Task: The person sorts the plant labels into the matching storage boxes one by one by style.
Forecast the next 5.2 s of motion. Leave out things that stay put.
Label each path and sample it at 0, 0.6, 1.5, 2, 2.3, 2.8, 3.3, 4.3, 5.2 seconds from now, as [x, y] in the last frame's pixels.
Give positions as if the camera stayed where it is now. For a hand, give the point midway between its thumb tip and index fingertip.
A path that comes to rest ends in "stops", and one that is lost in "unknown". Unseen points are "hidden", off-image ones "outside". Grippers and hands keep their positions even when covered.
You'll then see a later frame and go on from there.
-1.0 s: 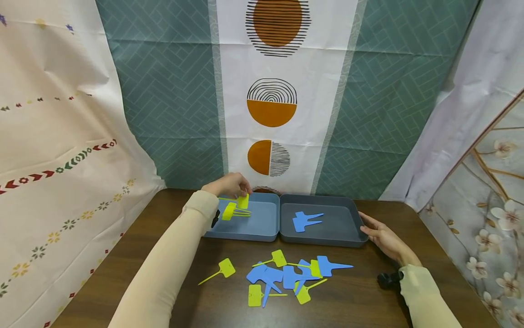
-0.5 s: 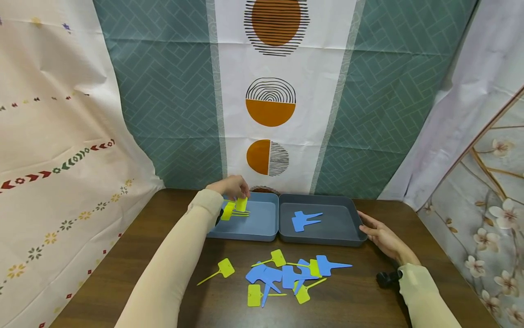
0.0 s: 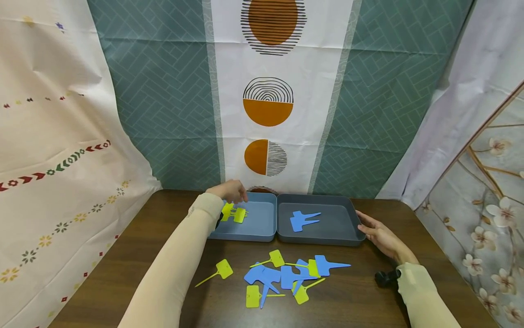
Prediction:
blue T-shaped plant label: [255, 274] [255, 274] [255, 274] [255, 274] [255, 274] [255, 274] [256, 272] [254, 273] [263, 259]
left hand: [241, 202] [243, 196] [247, 213] [256, 241] [258, 258] [256, 271] [256, 271] [255, 270] [261, 255]

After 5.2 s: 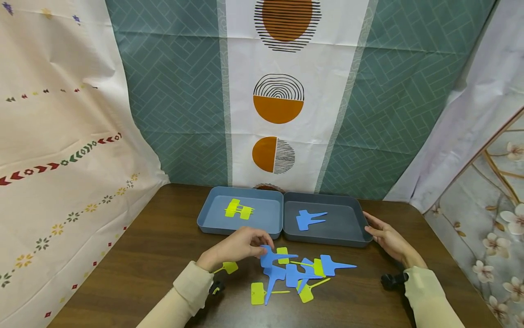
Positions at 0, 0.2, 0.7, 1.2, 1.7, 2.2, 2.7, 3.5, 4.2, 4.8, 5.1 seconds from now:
blue T-shaped plant label: [269, 257] [270, 254] [275, 243] [289, 217] [296, 207] [304, 198] [310, 198] [304, 213] stops
left hand: [268, 252] [268, 249] [274, 237] [289, 211] [295, 199] [304, 189] [307, 189] [308, 189] [305, 191] [281, 211] [270, 223]

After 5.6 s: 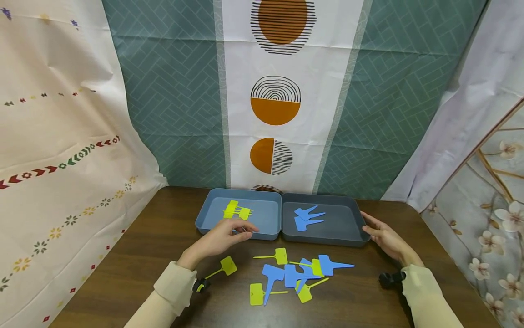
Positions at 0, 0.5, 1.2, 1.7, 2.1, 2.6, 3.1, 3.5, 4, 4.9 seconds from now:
yellow-green plant label: [228, 265] [228, 265] [230, 264] [232, 261] [238, 256] [242, 244] [244, 238] [245, 229] [248, 199] [250, 194]
left hand: [252, 235] [243, 245] [232, 266] [234, 264] [240, 258] [244, 247] [246, 239] [247, 228] [249, 196] [252, 187]

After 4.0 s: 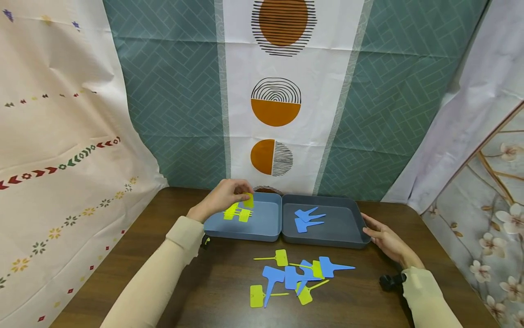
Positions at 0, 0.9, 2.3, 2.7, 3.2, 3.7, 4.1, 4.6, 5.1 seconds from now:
yellow-green plant label: [248, 200] [250, 195] [255, 211] stops
left hand: [249, 197] [252, 188] [251, 189] [255, 190] [261, 205] [264, 225] [270, 236] [281, 247] [284, 255]

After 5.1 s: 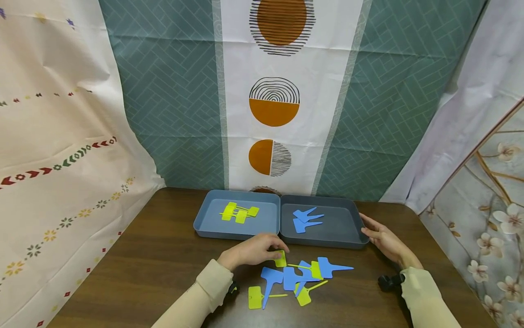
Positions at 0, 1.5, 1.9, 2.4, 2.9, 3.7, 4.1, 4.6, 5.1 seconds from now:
yellow-green plant label: [280, 259] [278, 257] [277, 250] [270, 238] [258, 224] [255, 221] [252, 216] [249, 204] [247, 197]
left hand: [283, 256] [278, 258] [277, 247] [270, 236] [257, 221] [254, 218] [253, 212] [250, 200] [248, 192]

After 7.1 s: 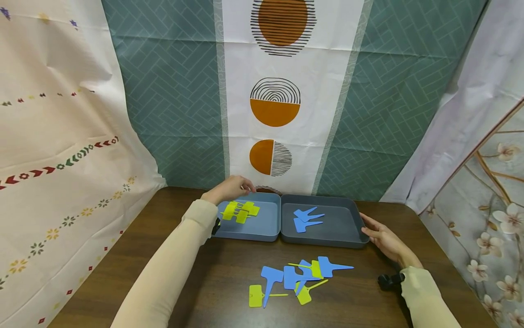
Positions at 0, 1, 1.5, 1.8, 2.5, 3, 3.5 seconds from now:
left hand: [249, 194] [264, 216] [269, 236] [271, 247] [276, 282] [276, 282] [273, 270]

